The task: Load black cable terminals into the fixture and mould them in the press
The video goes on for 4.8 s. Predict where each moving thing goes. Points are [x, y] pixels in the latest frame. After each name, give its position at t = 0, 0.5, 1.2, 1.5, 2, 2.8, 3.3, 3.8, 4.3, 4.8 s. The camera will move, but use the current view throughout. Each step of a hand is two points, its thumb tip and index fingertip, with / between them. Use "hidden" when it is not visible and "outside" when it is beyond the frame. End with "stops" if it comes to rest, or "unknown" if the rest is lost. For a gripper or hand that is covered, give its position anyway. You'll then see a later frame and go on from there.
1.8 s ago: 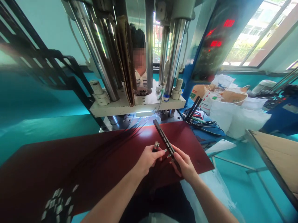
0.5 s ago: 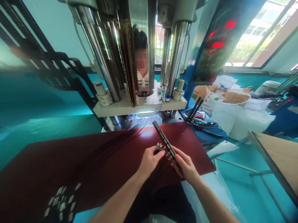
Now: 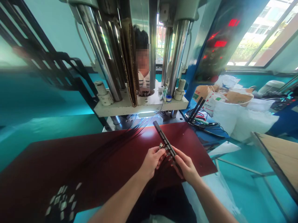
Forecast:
dark metal fixture bar: [168, 145] [167, 145] [165, 147] [164, 148] [164, 149] [162, 149] [162, 150] [161, 150] [162, 151] [160, 152]
bundle of black cables with metal terminals: [157, 170] [153, 169] [152, 168] [151, 169] [150, 170] [147, 170] stops
left hand: [166, 149]/[164, 155] [159, 143]/[161, 150] [161, 145]/[157, 151] [160, 144]/[156, 151] [154, 145]/[150, 149] [149, 143]/[149, 146] [150, 142]/[147, 150] [147, 140]/[147, 147] [148, 143]/[145, 149] [147, 143]/[144, 148]
right hand: [175, 155]/[170, 147] [175, 155]/[169, 147] [173, 156]/[167, 149] [170, 157]/[166, 149] [172, 156]/[166, 149] [170, 157]/[165, 150] [171, 157]/[165, 151] [169, 157]/[164, 150] [171, 157]/[165, 151] [167, 160]/[162, 153]

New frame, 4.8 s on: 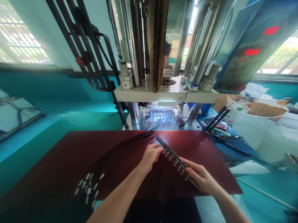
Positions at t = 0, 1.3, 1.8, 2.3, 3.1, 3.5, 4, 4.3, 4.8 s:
dark metal fixture bar: [177, 159] [182, 158] [182, 158] [182, 158] [182, 158] [182, 158] [182, 158] [185, 152] [183, 151]
dark metal fixture bar: [162, 110] [162, 110] hidden hidden [174, 125] [193, 135] [194, 143] stops
bundle of black cables with metal terminals: [164, 176] hidden hidden hidden hidden hidden [166, 162] [166, 162] [163, 165]
bundle of black cables with metal terminals: [126, 145] [126, 145] [126, 145] [158, 133] [172, 152] [170, 160] [80, 99] [67, 114] [88, 140]
left hand: [165, 147]/[161, 151] [164, 130]/[156, 123] [161, 129]/[157, 123] [168, 125]/[166, 125] [186, 150]/[185, 155] [191, 162]/[189, 168] [65, 68]/[68, 72] [43, 90]/[47, 95] [109, 201]/[110, 199]

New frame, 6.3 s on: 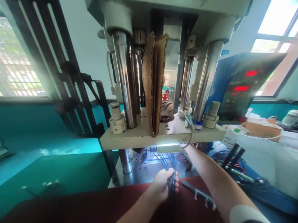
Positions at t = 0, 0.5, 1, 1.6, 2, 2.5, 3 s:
left hand: [172, 168]/[176, 173] [168, 167]/[168, 166] [164, 157]/[164, 154] [170, 161]/[172, 153] [172, 157]/[171, 151] [172, 155]/[171, 150] [155, 159]/[155, 148]

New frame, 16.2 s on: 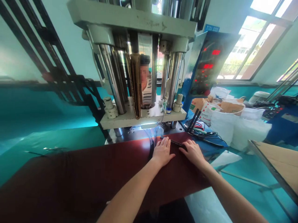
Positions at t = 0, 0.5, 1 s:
left hand: [175, 154]/[170, 140] [176, 152]/[171, 139] [76, 163]/[57, 156]

